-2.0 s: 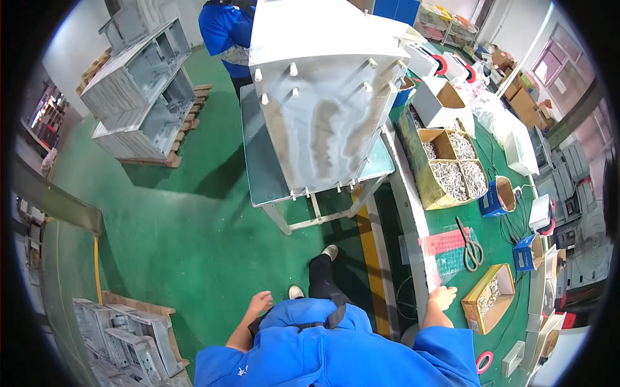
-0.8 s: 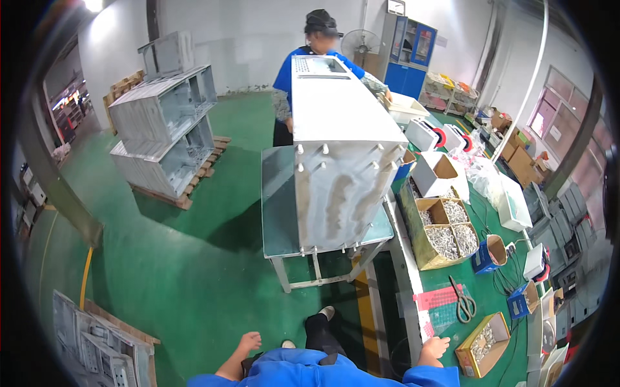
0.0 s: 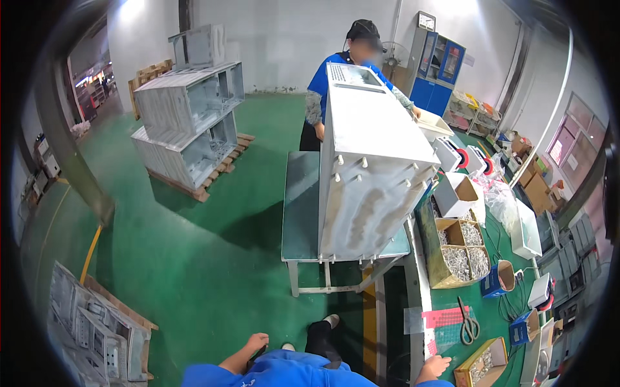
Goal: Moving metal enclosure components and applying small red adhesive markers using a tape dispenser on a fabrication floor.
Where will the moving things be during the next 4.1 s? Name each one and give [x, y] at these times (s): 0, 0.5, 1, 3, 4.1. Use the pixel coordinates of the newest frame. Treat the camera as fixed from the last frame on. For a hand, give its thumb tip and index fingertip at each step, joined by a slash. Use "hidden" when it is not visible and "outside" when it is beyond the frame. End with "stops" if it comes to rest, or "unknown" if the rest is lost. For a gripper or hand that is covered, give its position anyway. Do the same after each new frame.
right hand: [442, 358]/[446, 359] [440, 358]/[444, 360] [440, 358]/[443, 360] [432, 358]/[435, 359] [432, 359]/[433, 360]

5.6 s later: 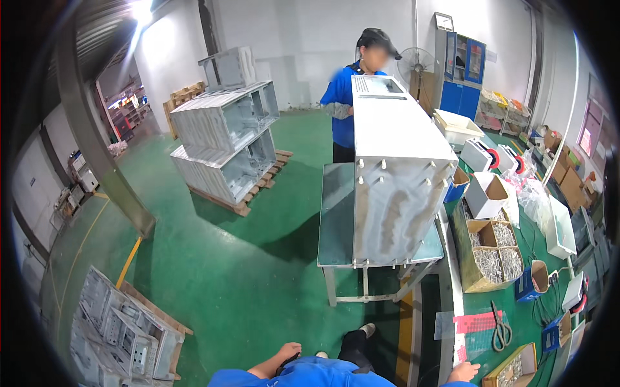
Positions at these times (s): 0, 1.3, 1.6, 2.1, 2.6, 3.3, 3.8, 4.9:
large gray metal enclosure with white plugs: [395, 166] [391, 168] [382, 164] [314, 176] [251, 200] [185, 247] [153, 262] [120, 296]
left hand: [300, 347]/[302, 346] [372, 221]/[356, 211] [364, 217]/[349, 210] [292, 231]/[293, 230] [234, 281]/[246, 271] [193, 321]/[206, 309] [169, 329]/[175, 316] [155, 349]/[156, 342]
right hand: [468, 365]/[471, 367] [413, 224]/[415, 212] [418, 229]/[420, 218] [373, 224]/[380, 220] [275, 266]/[273, 265] [202, 304]/[198, 295] [167, 304]/[164, 296] [120, 338]/[118, 332]

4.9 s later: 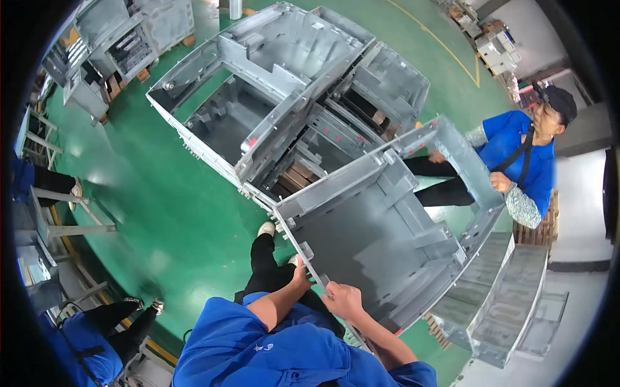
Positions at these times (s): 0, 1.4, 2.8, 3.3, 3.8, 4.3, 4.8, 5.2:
large gray metal enclosure with white plugs: [397, 227] [367, 171] [361, 174] [352, 166] [351, 156] [349, 153] [349, 157] [355, 147]
left hand: [302, 258]/[313, 259] [291, 215]/[304, 217] [287, 221]/[296, 218] [292, 229]/[292, 218] [279, 216]/[285, 204] [273, 212]/[278, 200] [267, 209]/[275, 197] [268, 202]/[277, 188]
right hand: [323, 297]/[334, 296] [335, 237]/[342, 231] [327, 247]/[335, 242] [322, 245]/[329, 242] [319, 240]/[323, 238] [311, 241]/[317, 237] [323, 247]/[334, 238] [320, 315]/[322, 313]

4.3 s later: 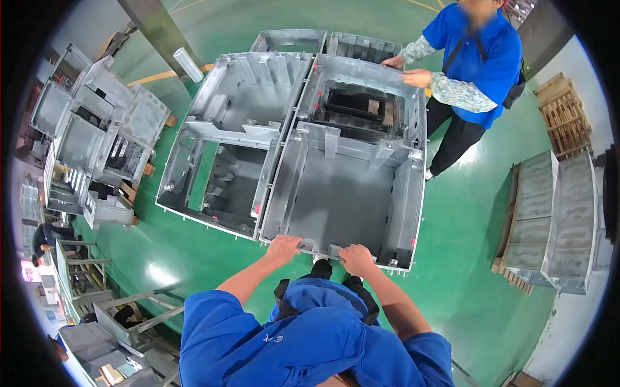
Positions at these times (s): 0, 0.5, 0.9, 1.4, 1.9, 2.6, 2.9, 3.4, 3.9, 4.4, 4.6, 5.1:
left hand: [300, 254]/[299, 242] [294, 253]/[296, 240] [291, 249]/[292, 235] [375, 337]/[377, 321] [442, 327]/[440, 319] [511, 325]/[511, 322] [520, 316]/[519, 313] [559, 316]/[559, 314] [579, 309]/[580, 308] [588, 283]/[589, 281] [593, 271]/[594, 268] [600, 244]/[601, 242]
right hand: [341, 263]/[344, 258] [349, 269]/[355, 258] [376, 319]/[378, 316] [390, 376]/[387, 377] [418, 367]/[416, 364] [468, 366]/[465, 367] [537, 340]/[535, 340] [513, 357]/[511, 357] [547, 334]/[547, 334] [594, 265]/[594, 264] [599, 246]/[598, 245] [607, 197]/[606, 194]

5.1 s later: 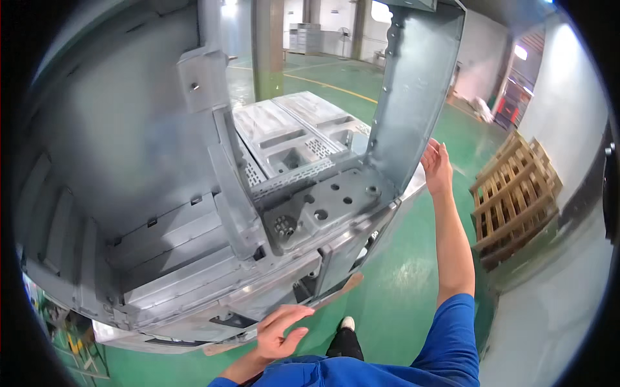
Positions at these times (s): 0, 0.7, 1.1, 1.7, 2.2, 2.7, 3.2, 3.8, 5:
gray metal enclosure with rectangular opening: [232, 164] [250, 153] [220, 126] [188, 152] [170, 196] [106, 300] [75, 311] [70, 267] [68, 222]
left hand: [308, 325]/[308, 308] [433, 134]/[416, 107] [412, 123]/[405, 103] [427, 104]/[412, 81] [453, 177]/[433, 159] outside unknown
right hand: [440, 146]/[427, 141] [381, 103]/[370, 114] [365, 101]/[361, 112] [372, 89]/[353, 92] [388, 153]/[346, 155] [242, 344]/[199, 340] outside/[122, 371] [103, 340]/[97, 333] [55, 264]/[55, 263]

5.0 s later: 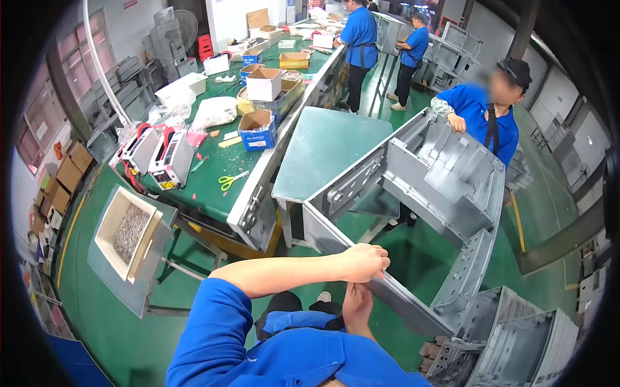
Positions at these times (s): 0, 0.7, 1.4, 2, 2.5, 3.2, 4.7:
gray metal enclosure with rectangular opening: [421, 213] [380, 157] [353, 157] [352, 155] [340, 162] [333, 158] [333, 158]
small piece of red tape: hidden hidden hidden hidden hidden [172, 189] [262, 207]
left hand: [379, 278]/[377, 268] [346, 211]/[343, 205] [321, 226]/[324, 217] [335, 225]/[330, 216] [329, 246]/[329, 228] [170, 187]/[171, 188] [250, 207]/[257, 211]
right hand: [365, 287]/[361, 277] [341, 236]/[338, 229] [329, 234]/[324, 228] [379, 241]/[378, 231] [362, 255]/[358, 249] [327, 296]/[328, 297] [262, 211]/[264, 209]

